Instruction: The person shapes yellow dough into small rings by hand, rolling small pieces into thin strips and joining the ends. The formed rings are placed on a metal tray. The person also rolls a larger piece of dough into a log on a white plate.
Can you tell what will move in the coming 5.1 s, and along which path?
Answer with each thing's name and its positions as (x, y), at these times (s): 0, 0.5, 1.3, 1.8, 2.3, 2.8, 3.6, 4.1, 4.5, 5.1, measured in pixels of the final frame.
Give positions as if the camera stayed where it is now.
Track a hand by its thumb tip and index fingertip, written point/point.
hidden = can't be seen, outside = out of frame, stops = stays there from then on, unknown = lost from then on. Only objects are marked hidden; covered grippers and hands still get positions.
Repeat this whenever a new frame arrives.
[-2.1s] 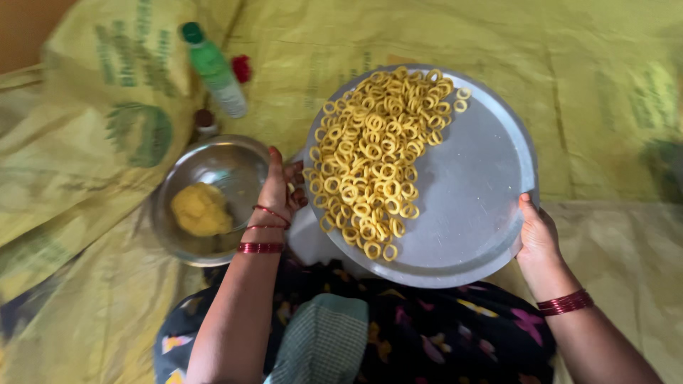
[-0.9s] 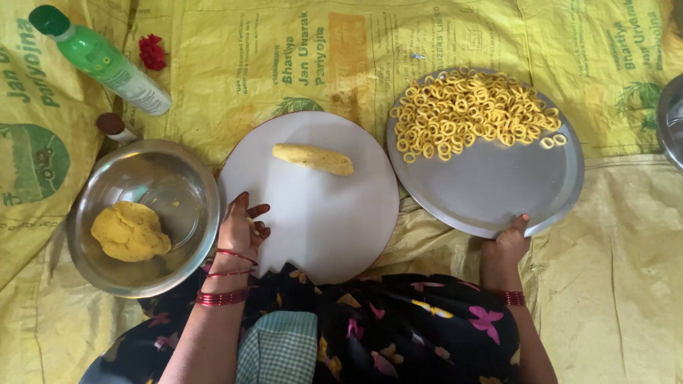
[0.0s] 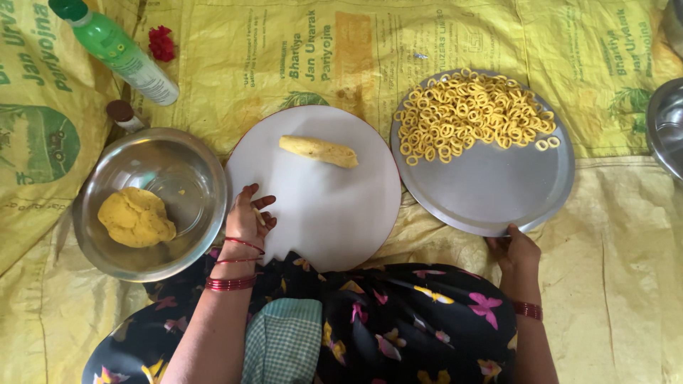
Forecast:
round metal tray of dough rings: (482, 153) (473, 157) stops
small yellow dough piece: (259, 218) (260, 218) (259, 213) (289, 210) (317, 208) (307, 218) (307, 218) hidden hidden hidden
left hand: (246, 188)/(258, 186) (248, 189)/(260, 187) (255, 192)/(257, 188) (301, 213)/(316, 195) (313, 212)/(321, 198) (273, 212)/(260, 188) (325, 283)/(324, 278) (330, 270)/(322, 267) (315, 255)/(304, 252) (309, 252)/(298, 246)
right hand: (512, 224)/(503, 227) (469, 229)/(458, 237) (467, 225)/(460, 233) (519, 206)/(509, 209) (512, 196)/(507, 199) (361, 186)/(362, 172) (344, 185)/(345, 183) (323, 231)/(333, 193) (316, 239)/(324, 199) (311, 245)/(316, 207)

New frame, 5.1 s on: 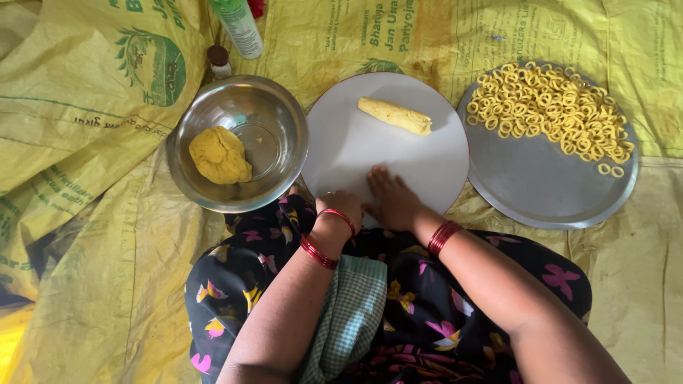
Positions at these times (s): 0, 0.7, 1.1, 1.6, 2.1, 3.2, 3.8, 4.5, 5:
small yellow dough piece: hidden (394, 157) (393, 158) (393, 159) (392, 160) (371, 164) (365, 166) (372, 160) (407, 159)
left hand: (361, 214)/(350, 207) (364, 218)/(352, 211) (364, 217)/(353, 210) (364, 216)/(353, 205) (353, 172)/(322, 132) (340, 162)/(304, 136) stops
right hand: (363, 208)/(372, 173) (383, 185)/(398, 152) (361, 208)/(369, 170) (373, 192)/(387, 154) (381, 183)/(395, 147) (361, 208)/(373, 167) (359, 215)/(366, 173) (361, 202)/(374, 162) (400, 181)/(417, 146)

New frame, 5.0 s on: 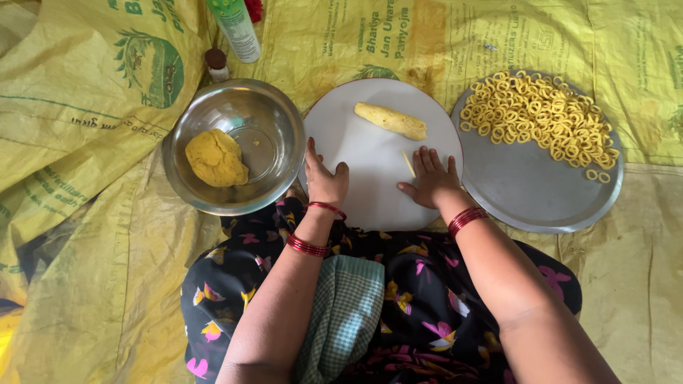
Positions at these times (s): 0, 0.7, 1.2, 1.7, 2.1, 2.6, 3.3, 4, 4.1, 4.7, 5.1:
small yellow dough piece: (409, 163) (385, 161) (389, 159) (405, 162) (376, 166) (407, 162) (379, 171) (384, 167) (374, 164) (389, 171) hidden
right hand: (399, 185)/(416, 151) (372, 199)/(383, 160) (375, 196)/(390, 157) (393, 188)/(411, 150) (360, 214)/(372, 173) (397, 188)/(416, 152) (382, 193)/(398, 159) (379, 196)/(391, 159) (369, 203)/(378, 165) (381, 191)/(395, 155) (363, 200)/(376, 164)

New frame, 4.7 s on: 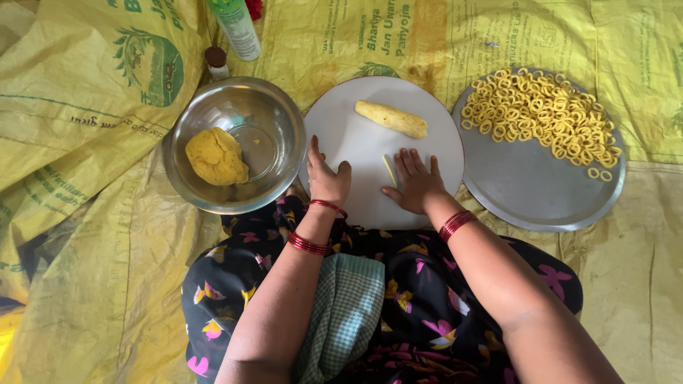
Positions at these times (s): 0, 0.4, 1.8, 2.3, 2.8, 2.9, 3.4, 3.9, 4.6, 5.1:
small yellow dough piece: (390, 170) hidden (381, 165) (411, 167) (408, 168) (408, 168) (405, 169) (390, 165) (397, 169) (403, 173)
left hand: (344, 164)/(310, 136) (344, 164)/(311, 136) (344, 164)/(311, 137) (344, 165)/(310, 138) (358, 173)/(333, 146) stops
right hand: (382, 190)/(396, 154) (364, 199)/(377, 163) (367, 209)/(381, 172) (401, 190)/(419, 158) (366, 204)/(378, 166) (367, 202)/(377, 164) (417, 193)/(440, 159) (374, 212)/(388, 173) (379, 194)/(396, 159) (418, 161)/(419, 160)

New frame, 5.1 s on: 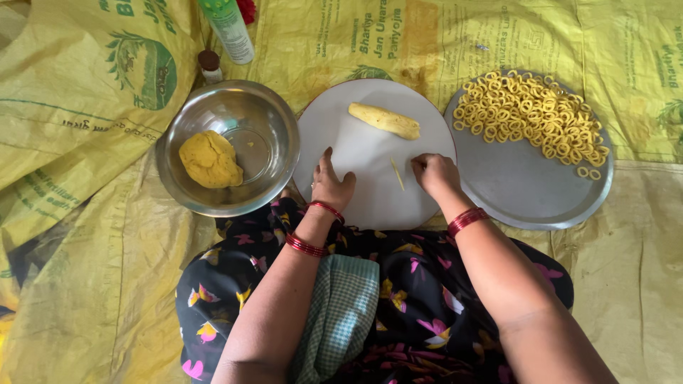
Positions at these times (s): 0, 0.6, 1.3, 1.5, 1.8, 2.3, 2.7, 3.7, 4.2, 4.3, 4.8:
small yellow dough piece: (397, 174) (376, 166) (359, 169) (358, 166) (367, 169) hidden hidden (357, 170) (364, 172) stops
left hand: (350, 177)/(325, 149) (356, 169)/(360, 168) (346, 158)/(354, 157) (345, 157)/(352, 158) (352, 162)/(359, 164) (361, 172)/(365, 173) (346, 161)/(358, 163) (341, 154)/(358, 167) (349, 157)/(362, 166) (352, 160)/(362, 164) (354, 163)/(359, 164)
right hand: (412, 162)/(413, 161) (384, 163)/(381, 167) (375, 176)/(369, 175) (377, 174)/(373, 171) (380, 165)/(376, 159) (370, 169)/(362, 154) (372, 174)/(354, 161) (372, 173)/(373, 143) stops

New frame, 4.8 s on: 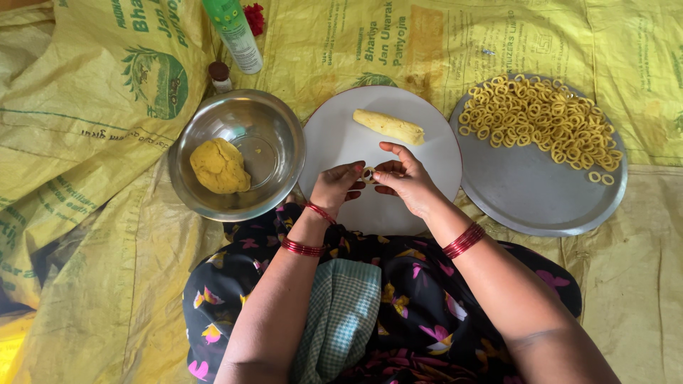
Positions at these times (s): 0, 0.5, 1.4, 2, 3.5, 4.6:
small yellow dough piece: (368, 174) (409, 169) (430, 168) (444, 167) stops
small yellow dough piece: hidden hidden hidden (431, 137) (408, 166) (400, 161)
left hand: (358, 168)/(363, 168) (360, 167)/(359, 164) (356, 167)/(357, 161) stops
right hand: (376, 175)/(380, 148) (416, 167)/(411, 150) (418, 144)/(424, 135) (432, 137)/(433, 133) (390, 184)/(415, 154) (377, 190)/(402, 156)

